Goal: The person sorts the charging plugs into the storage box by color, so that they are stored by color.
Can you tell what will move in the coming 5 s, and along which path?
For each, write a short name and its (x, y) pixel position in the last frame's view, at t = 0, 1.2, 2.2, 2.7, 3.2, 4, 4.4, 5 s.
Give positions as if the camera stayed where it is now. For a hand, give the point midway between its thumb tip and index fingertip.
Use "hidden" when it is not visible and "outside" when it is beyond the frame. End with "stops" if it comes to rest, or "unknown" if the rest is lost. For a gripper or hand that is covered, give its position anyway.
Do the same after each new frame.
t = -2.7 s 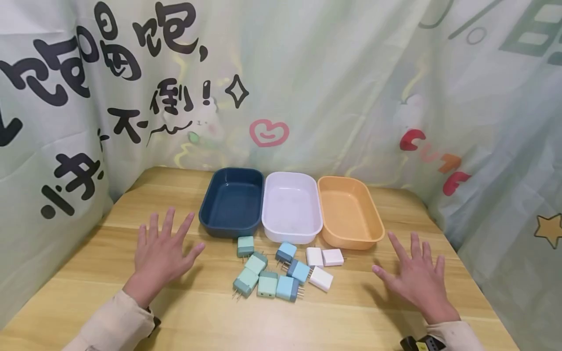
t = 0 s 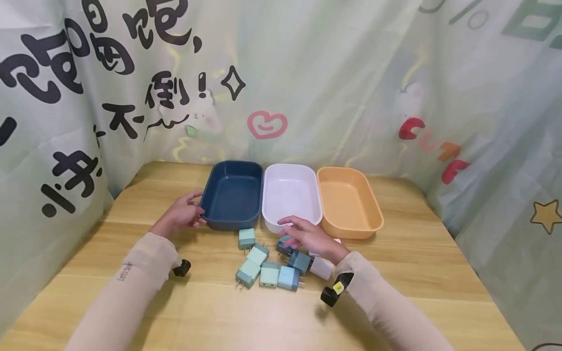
mint green charging plug: (258, 254) (258, 254) (257, 256) (258, 256) (257, 256) (253, 248) (252, 243) (252, 231)
right hand: (286, 226) (265, 246) (261, 257) (263, 257) (262, 259) (259, 250) (258, 245) (257, 232)

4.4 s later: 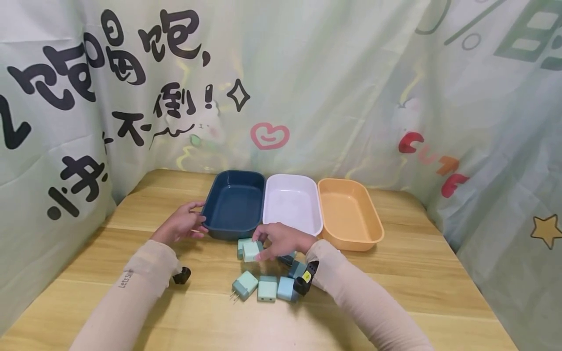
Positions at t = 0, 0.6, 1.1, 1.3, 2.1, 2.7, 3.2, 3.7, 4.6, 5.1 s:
mint green charging plug: (252, 251) (252, 238) (251, 226) (250, 222) (246, 211) (243, 204) (240, 204) (240, 205) (226, 210) (226, 210)
right hand: (258, 252) (258, 239) (257, 227) (256, 224) (252, 212) (249, 205) (247, 204) (247, 205) (251, 202) (258, 204)

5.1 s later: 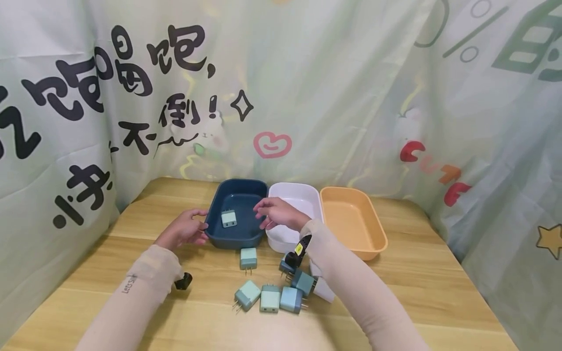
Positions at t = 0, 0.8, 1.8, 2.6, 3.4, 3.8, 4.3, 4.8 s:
mint green charging plug: (270, 299) (270, 299) (270, 299) (270, 299) (270, 297) (270, 287) (267, 277) (263, 263)
right hand: (260, 211) (269, 227) (270, 262) (273, 287) (273, 299) (273, 289) (269, 277) (266, 262)

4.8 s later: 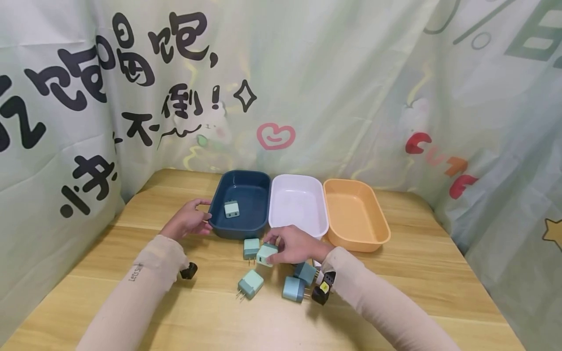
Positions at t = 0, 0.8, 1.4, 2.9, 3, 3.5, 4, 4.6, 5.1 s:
mint green charging plug: (266, 254) (259, 235) (254, 222) (248, 208) (248, 208) (248, 209) (247, 211) (249, 217) (249, 217)
right hand: (269, 254) (263, 233) (258, 219) (253, 206) (253, 206) (252, 207) (252, 208) (257, 204) (262, 206)

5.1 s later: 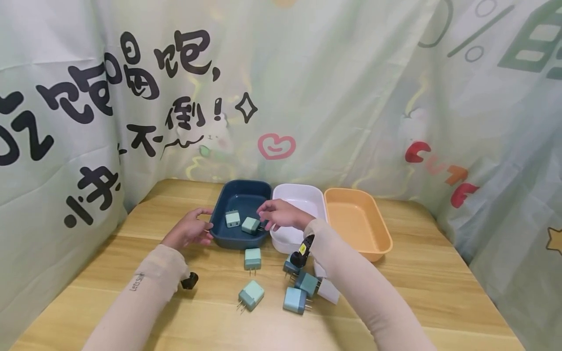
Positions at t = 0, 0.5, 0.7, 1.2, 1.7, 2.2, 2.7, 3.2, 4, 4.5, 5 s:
mint green charging plug: (251, 294) (251, 294) (251, 294) (251, 294) (251, 294) (251, 294) (251, 295) (252, 291) (251, 275) (249, 264) (248, 252)
right hand: (263, 214) (267, 222) (267, 227) (264, 244) (259, 263) (255, 279) (257, 295) (259, 294) (258, 277) (256, 265) (255, 253)

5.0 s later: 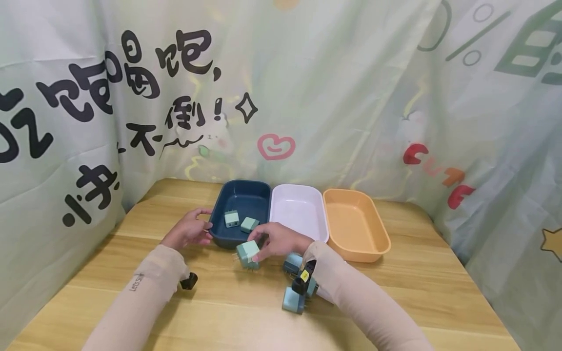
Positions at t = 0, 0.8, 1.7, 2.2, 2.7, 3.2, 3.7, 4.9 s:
mint green charging plug: (248, 252) (246, 232) (247, 219) (248, 212) (250, 209) stops
right hand: (254, 253) (252, 232) (254, 217) (255, 212) (257, 210) (257, 206) (258, 204) (262, 213)

